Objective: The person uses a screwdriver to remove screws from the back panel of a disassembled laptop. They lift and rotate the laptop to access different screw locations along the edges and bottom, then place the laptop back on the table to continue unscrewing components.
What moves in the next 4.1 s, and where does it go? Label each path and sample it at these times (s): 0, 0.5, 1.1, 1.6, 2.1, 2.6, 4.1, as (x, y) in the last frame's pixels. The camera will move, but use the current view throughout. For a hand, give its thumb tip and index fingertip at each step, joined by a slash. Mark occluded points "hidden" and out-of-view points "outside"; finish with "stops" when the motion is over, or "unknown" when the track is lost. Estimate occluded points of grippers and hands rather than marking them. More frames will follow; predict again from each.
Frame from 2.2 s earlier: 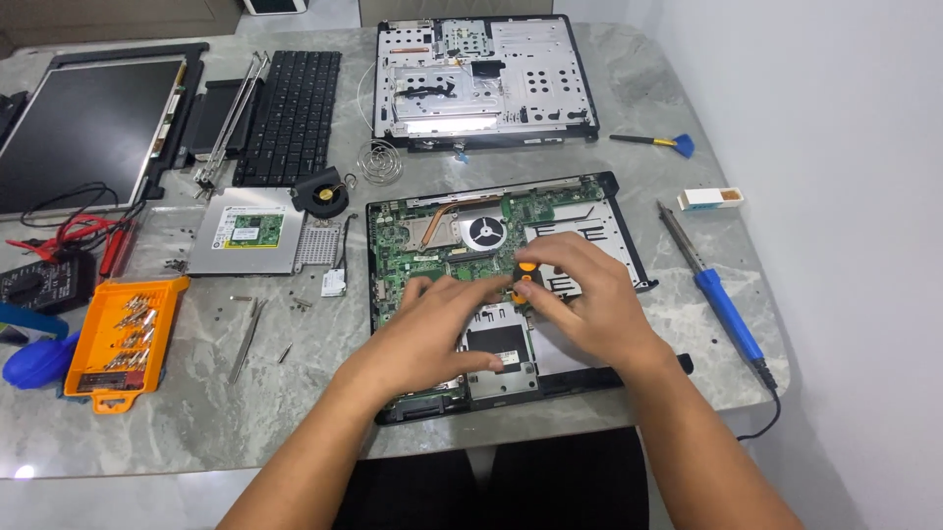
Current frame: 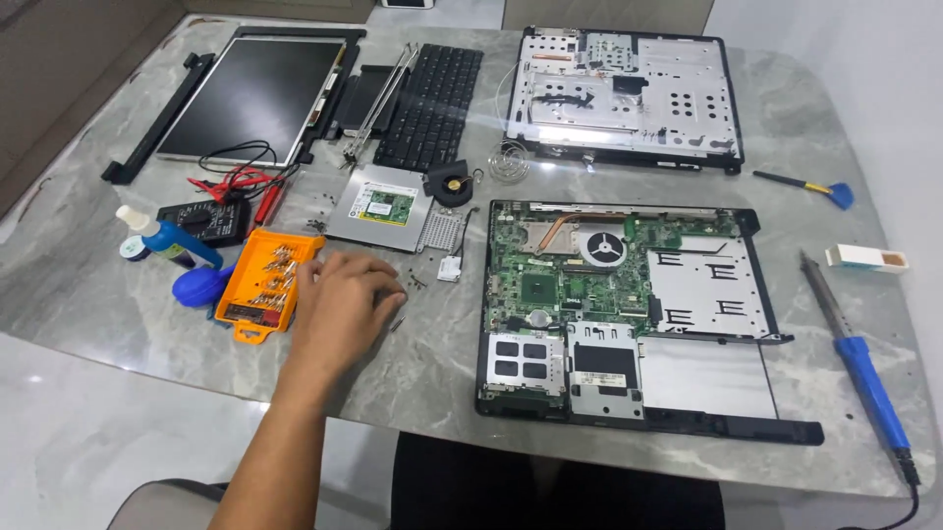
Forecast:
orange and black screwdriver: hidden hidden hidden (607, 373) (601, 372) (603, 373) (583, 372)
left hand: (398, 299)/(398, 294) (394, 293)/(397, 286) (526, 364)/(540, 309) (565, 350)/(596, 307) (578, 350)/(597, 304) (527, 298)/(552, 259) (586, 391)/(602, 380)

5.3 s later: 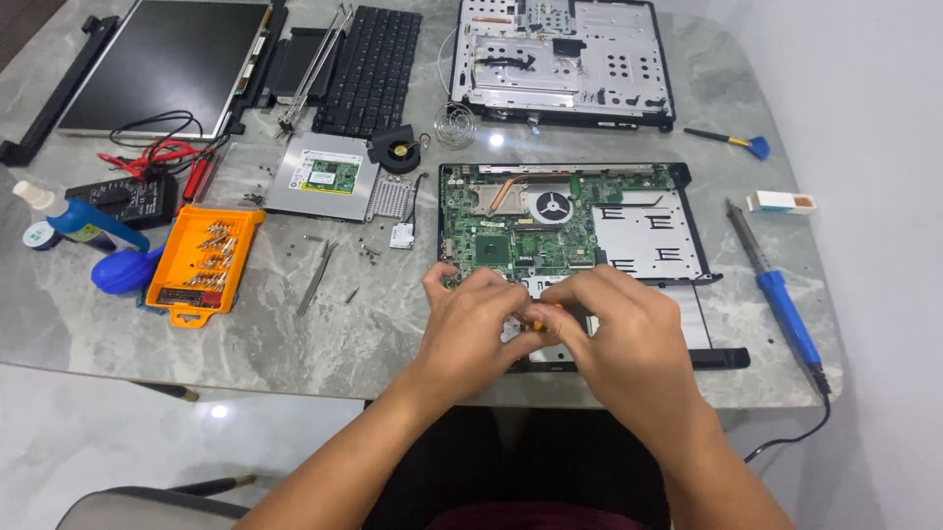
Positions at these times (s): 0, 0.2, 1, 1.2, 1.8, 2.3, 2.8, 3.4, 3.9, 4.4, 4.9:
orange and black screwdriver: (536, 325) (560, 315) (549, 308) (549, 319) (549, 318) (541, 321) (537, 322) (545, 319) (559, 326) (542, 334) (552, 325)
left hand: (553, 337)/(525, 330) (548, 341)/(560, 303) (539, 335)/(530, 324) (543, 348)/(544, 323) (547, 338)/(526, 338) (539, 344)/(530, 339) (532, 345)/(532, 334) (539, 341)/(529, 329) (538, 345)/(542, 328) (527, 346)/(537, 330) (526, 347)/(527, 339)
right hand: (531, 309)/(548, 308) (566, 302)/(575, 274) (521, 307)/(537, 302) (529, 318)/(541, 313) (527, 322)/(553, 318) (547, 331)/(539, 314) (534, 313)/(531, 301) (522, 319)/(525, 301) (551, 341)/(565, 305) (548, 334)/(530, 315) (527, 330)/(542, 297)

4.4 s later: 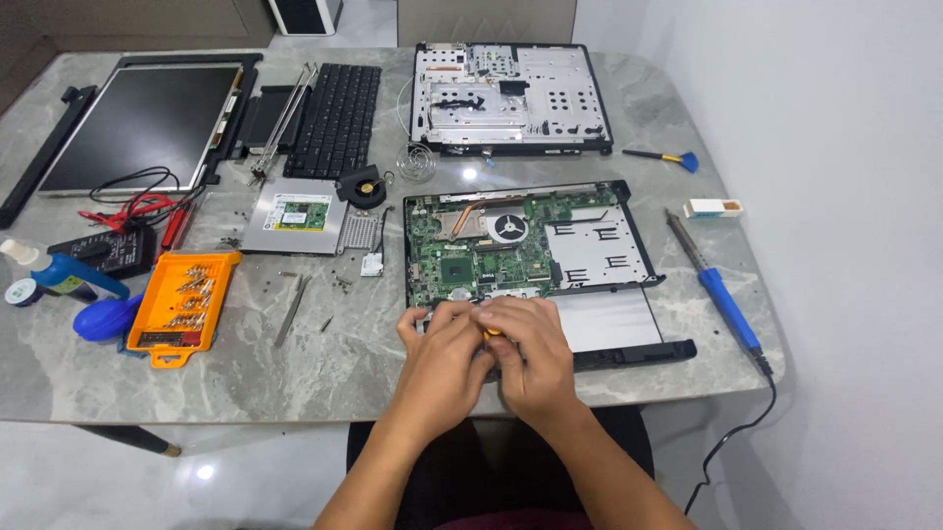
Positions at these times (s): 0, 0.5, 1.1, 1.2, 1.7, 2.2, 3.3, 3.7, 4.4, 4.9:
left hand: (488, 352)/(496, 336) (490, 354)/(489, 346) (494, 346)/(481, 354) (491, 349)/(482, 349) (481, 354)/(483, 354) (487, 351)/(488, 335) (362, 315)/(334, 283) (376, 318)/(351, 287) (399, 324)/(386, 294) (403, 326)/(402, 311)
right hand: (497, 333)/(481, 318) (482, 334)/(493, 302) (480, 340)/(496, 315) (489, 335)/(494, 311) (480, 338)/(493, 310) (481, 336)/(494, 309) (508, 337)/(514, 316) (501, 340)/(513, 318) (500, 352)/(511, 330) (495, 347)/(505, 328)

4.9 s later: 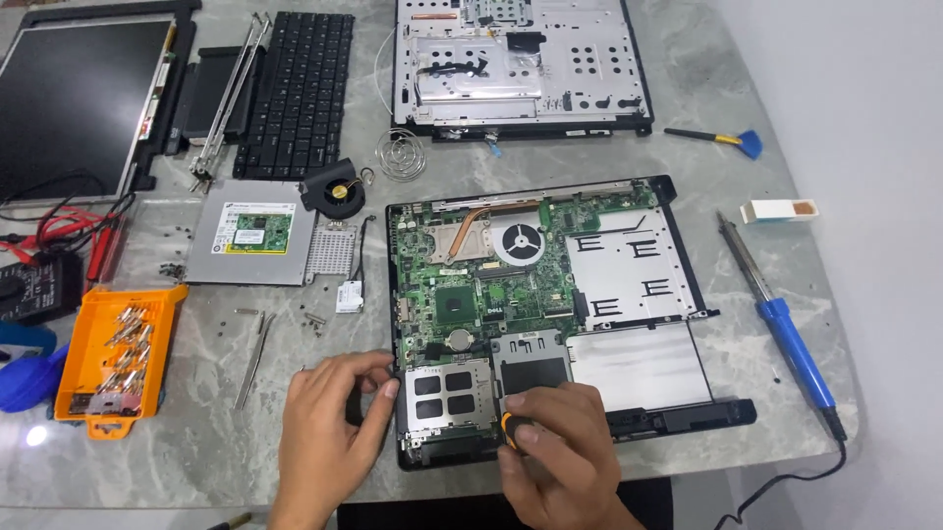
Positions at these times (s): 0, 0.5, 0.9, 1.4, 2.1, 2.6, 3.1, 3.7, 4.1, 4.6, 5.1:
orange and black screwdriver: (514, 428) (510, 425) (513, 421) (511, 415) (522, 414) (602, 381) (624, 408) (599, 419) (694, 416) (583, 483) (606, 506)
left hand: (393, 388)/(392, 363) (392, 385)/(394, 363) (393, 383)/(394, 362) (396, 382)/(397, 360) (395, 381)/(398, 358) (396, 381)/(396, 358) (474, 421)/(465, 392) (502, 428)/(506, 420) (345, 398)/(349, 394) (345, 393)/(353, 384) (305, 361)/(310, 352)
right hand: (512, 450)/(526, 434) (509, 451)/(516, 438) (512, 449)/(507, 430) (503, 428)/(516, 414) (526, 431)/(541, 404) (619, 392)/(669, 357) (648, 423)/(688, 403) (631, 433)/(664, 414) (682, 427)/(703, 384) (556, 468)/(552, 427) (570, 469)/(564, 453)

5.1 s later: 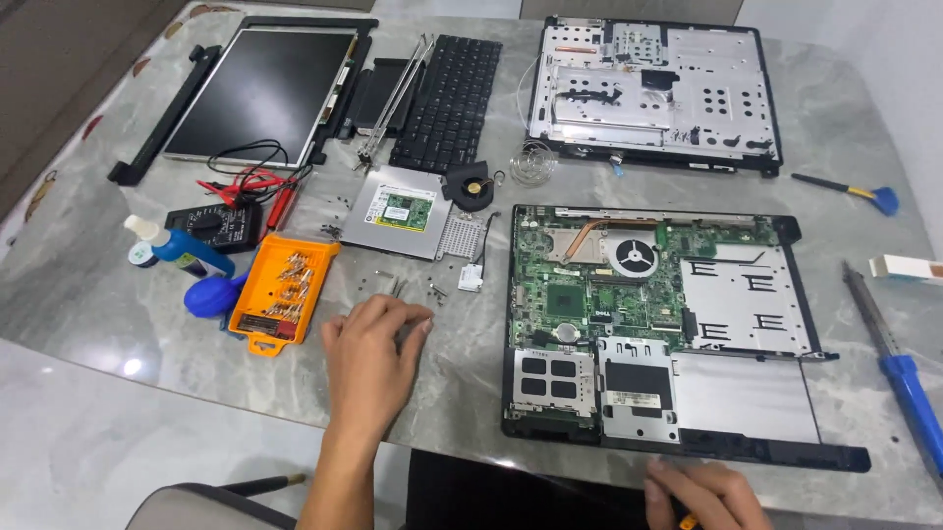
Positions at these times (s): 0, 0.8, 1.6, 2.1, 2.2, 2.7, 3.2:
orange and black screwdriver: (687, 520) (839, 498) (704, 411) (705, 408) (698, 410) (692, 399) (691, 416)
left hand: (426, 325)/(430, 319) (412, 303)/(410, 287) (653, 437)/(665, 360) (628, 436)/(668, 374) (621, 435)/(670, 374) (633, 468)/(670, 394) (629, 475)/(664, 399)
right hand: (652, 477)/(648, 461) (825, 460)/(875, 470) (682, 417)/(706, 387) (677, 412)/(691, 398) (674, 412)/(683, 402) (670, 414)/(689, 379) (691, 421)/(711, 405)

